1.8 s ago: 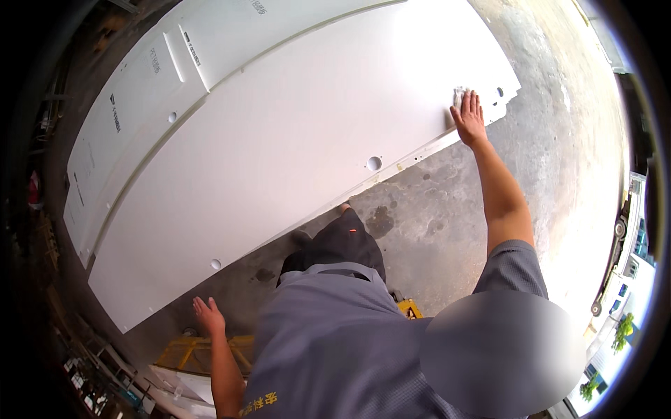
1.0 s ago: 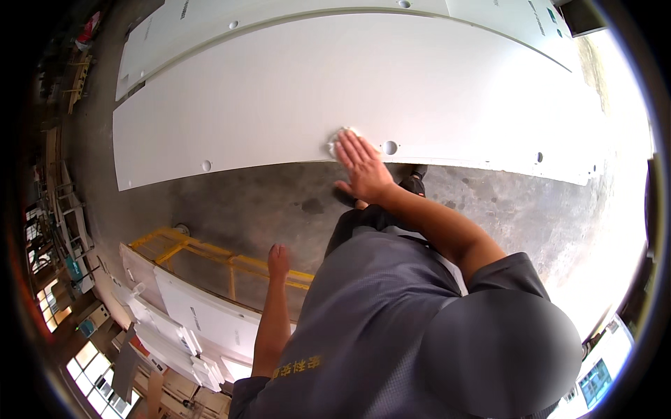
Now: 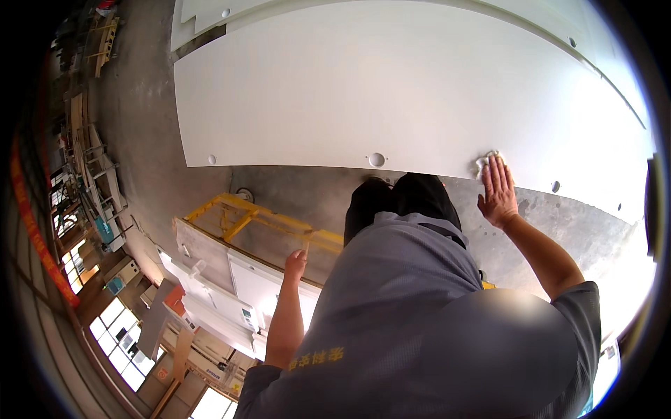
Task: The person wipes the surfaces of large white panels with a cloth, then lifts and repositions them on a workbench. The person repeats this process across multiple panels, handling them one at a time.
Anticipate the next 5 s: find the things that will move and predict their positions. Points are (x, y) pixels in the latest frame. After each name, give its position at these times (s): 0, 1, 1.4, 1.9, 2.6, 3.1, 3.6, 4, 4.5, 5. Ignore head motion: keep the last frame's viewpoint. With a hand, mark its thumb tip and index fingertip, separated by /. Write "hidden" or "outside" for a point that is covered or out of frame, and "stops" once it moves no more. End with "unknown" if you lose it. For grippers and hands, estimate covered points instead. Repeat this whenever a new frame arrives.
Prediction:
crumpled white cloth: (485, 164) (246, 153) (436, 164) (496, 182) (434, 205) (488, 222) (450, 246) (453, 223) (454, 143) (600, 161)
long white panel with printed film on one side: (440, 94) (440, 94) (440, 94) (491, 113) (487, 139) (541, 171) (529, 37) (515, 93) (516, 98) (559, 105)
left hand: (303, 251)/(303, 251) (246, 179)/(228, 157) (301, 145)/(308, 117) (296, 168)/(301, 144) (302, 175)/(313, 153) (180, 152)/(203, 124) outside outside (435, 23)/outside (532, 42)/(526, 17)
right hand: (481, 195)/(483, 163) (258, 174)/(244, 155) (440, 164)/(433, 156) (515, 164)/(500, 162) (452, 188)/(438, 187) (499, 221)/(500, 180) (467, 252)/(464, 231) (452, 228)/(465, 214) (442, 150)/(471, 135) (594, 162)/(606, 164)

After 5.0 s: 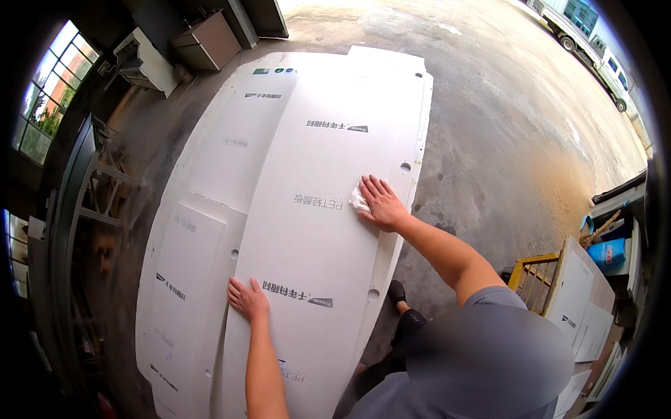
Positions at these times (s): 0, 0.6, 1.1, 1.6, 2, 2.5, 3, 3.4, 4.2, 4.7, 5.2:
crumpled white cloth: (360, 198) (367, 222) (387, 57) (350, 59) (315, 56) (312, 65) (267, 152) (238, 263) (386, 105) (374, 197) (336, 391)
long white panel with printed film on one side: (312, 246) (317, 233) (350, 164) (362, 271) stops
left hand: (252, 281)/(230, 279) (243, 274)/(236, 278) (304, 112)/(286, 113) (345, 158)/(323, 149) (334, 173)/(308, 168) (335, 163)/(310, 159) (282, 237)/(257, 238) outside (375, 199)/(342, 192) (383, 257)/(352, 255) (332, 400)/(309, 410)
right hand: (361, 213)/(364, 184) (370, 245)/(362, 217) (382, 82)/(387, 67) (350, 86)/(353, 68) (314, 85)/(317, 68) (319, 79)/(313, 67) (280, 169)/(271, 146) (262, 267)/(244, 245) (393, 121)/(385, 102) (389, 202)/(367, 181) (362, 368)/(328, 368)

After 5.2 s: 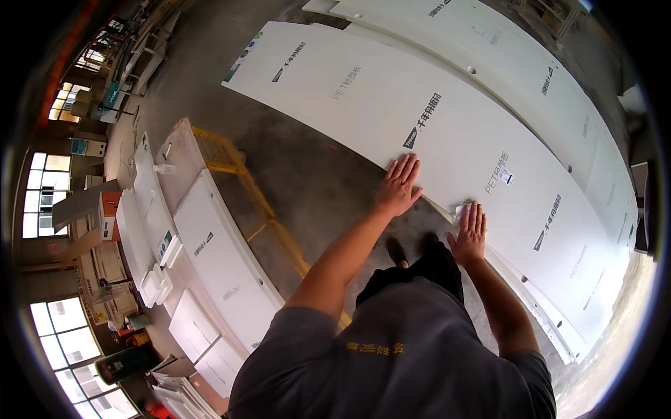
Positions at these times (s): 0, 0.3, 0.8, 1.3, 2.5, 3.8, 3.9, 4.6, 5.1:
crumpled white cloth: (461, 214) (392, 171) (303, 128) (226, 87) (224, 76) (399, 118) stops
left hand: (420, 190)/(416, 160) (352, 143)/(340, 119) (280, 108)/(268, 92) (230, 96)/(247, 98) (229, 86)/(242, 88) (277, 44)/(278, 44) (277, 45)/(277, 45) (276, 43)/(276, 44) (268, 55)/(267, 56)
right hand: (448, 235)/(467, 206) (397, 204)/(411, 171) (320, 164)/(322, 133) (240, 116)/(241, 98) (227, 98)/(233, 82) (339, 131)/(365, 126) (339, 131)/(366, 126) unknown

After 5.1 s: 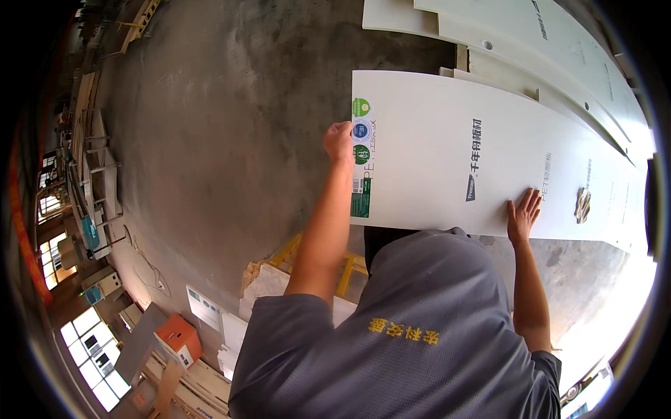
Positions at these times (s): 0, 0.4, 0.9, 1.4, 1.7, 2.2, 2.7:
left hand: (350, 123)/(349, 125) (349, 222)/(349, 222) (371, 244)/(374, 245) (368, 245)/(373, 242) (364, 244)/(369, 241) (357, 217)/(353, 218) (341, 210)/(336, 215)
right hand: (510, 202)/(531, 190) (503, 192)/(512, 169) (361, 212)/(357, 208) (358, 210)/(361, 207) (360, 210)/(360, 207) (466, 132)/(460, 111) (505, 130)/(505, 112)

